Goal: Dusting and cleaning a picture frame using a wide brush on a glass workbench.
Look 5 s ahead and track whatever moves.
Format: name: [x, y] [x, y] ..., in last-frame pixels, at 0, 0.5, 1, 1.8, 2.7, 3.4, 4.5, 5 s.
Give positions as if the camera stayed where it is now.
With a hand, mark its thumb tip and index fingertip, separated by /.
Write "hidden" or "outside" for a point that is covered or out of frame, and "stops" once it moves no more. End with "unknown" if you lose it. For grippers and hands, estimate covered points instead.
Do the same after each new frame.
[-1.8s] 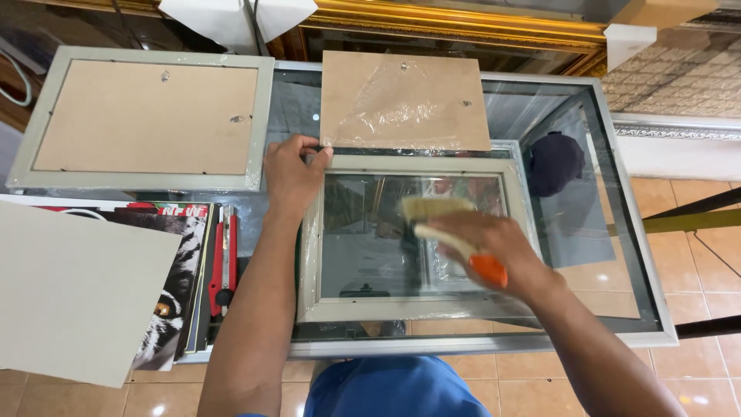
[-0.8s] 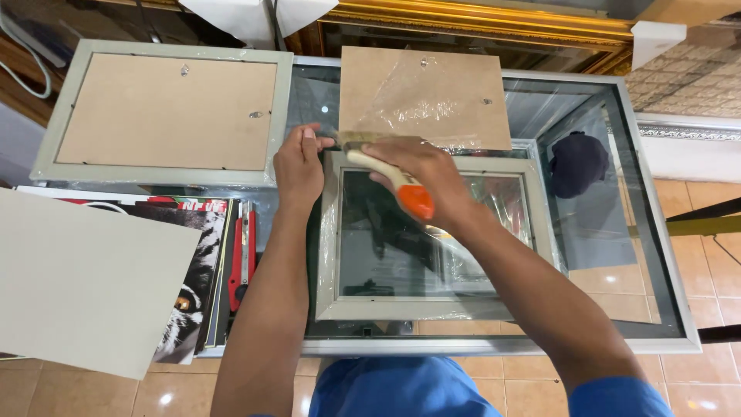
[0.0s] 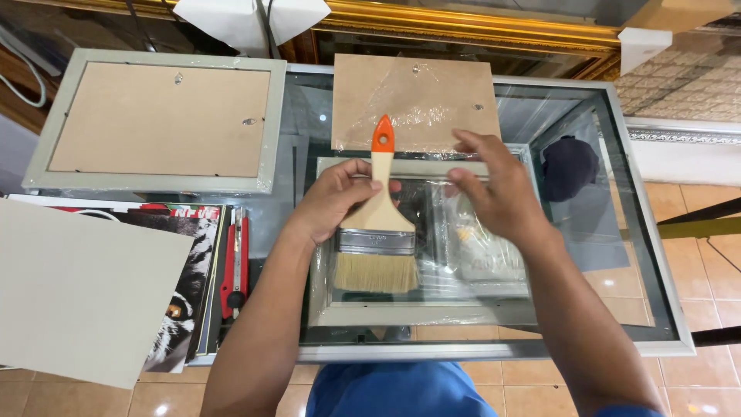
wide paintbrush with orange-tipped handle: [380, 217] [464, 166] [366, 163] [402, 196] [341, 216] [389, 254] [381, 187] [437, 137]
left hand: [380, 187]/[380, 173] [461, 153]/[451, 140] [369, 156]/[371, 145] [405, 189]/[406, 181] [346, 214]/[350, 209] [387, 256]/[387, 244] [341, 164]/[335, 157] [341, 163]/[324, 148]
right hand: [449, 173]/[454, 133] [567, 144]/[519, 133] [529, 146]/[508, 146] [540, 146]/[508, 145] [542, 144]/[506, 146] [541, 145]/[506, 144] [385, 192]/[375, 177] [422, 163]/[435, 154]

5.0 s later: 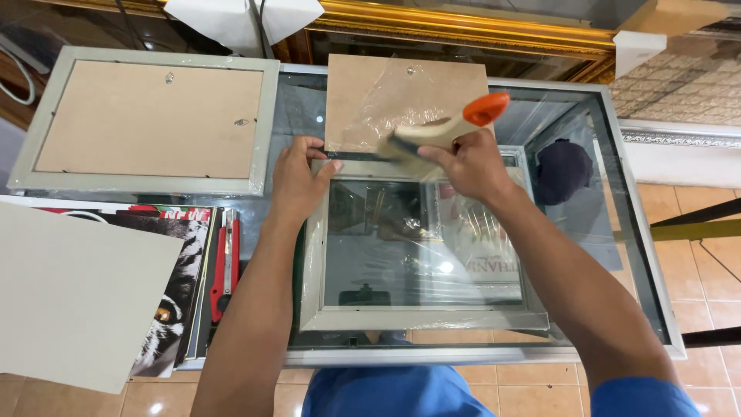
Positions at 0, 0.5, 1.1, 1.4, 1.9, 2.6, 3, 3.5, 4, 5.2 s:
wide paintbrush with orange-tipped handle: [433, 138] [444, 225] [500, 257] [513, 223] [609, 280] [572, 265] [391, 218] [553, 206] [374, 190] [567, 175]
left hand: [337, 164]/[320, 148] [336, 165]/[320, 147] [334, 164]/[319, 143] [334, 163]/[322, 145] [334, 165]/[321, 148] [337, 167]/[325, 155] [337, 166]/[325, 154] [328, 165]/[322, 152] [313, 156]/[315, 149] [324, 159]/[317, 149]
right hand: [419, 164]/[432, 155] [447, 235]/[464, 238] [502, 271]/[489, 257] [500, 231]/[494, 217] [603, 293]/[597, 266] [552, 271]/[565, 240] [386, 234]/[397, 197] [546, 210]/[549, 186] [357, 191]/[371, 163] [552, 184]/[555, 156]

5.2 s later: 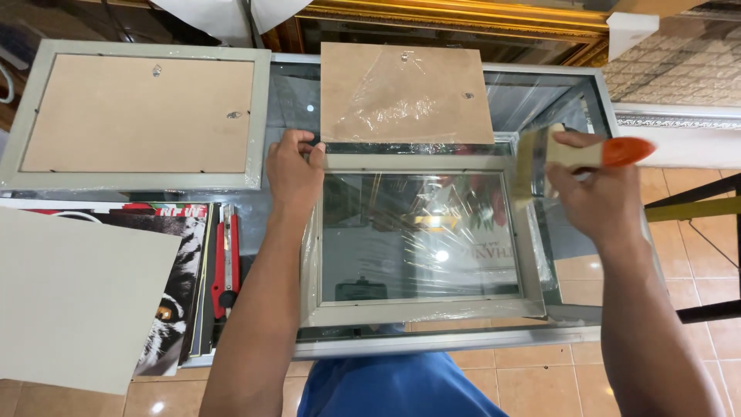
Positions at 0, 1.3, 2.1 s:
wide paintbrush with orange-tipped handle: [565, 159] [449, 268] [442, 162]
right hand: [550, 168]/[553, 140] [448, 288]/[422, 276] [439, 175]/[433, 145]

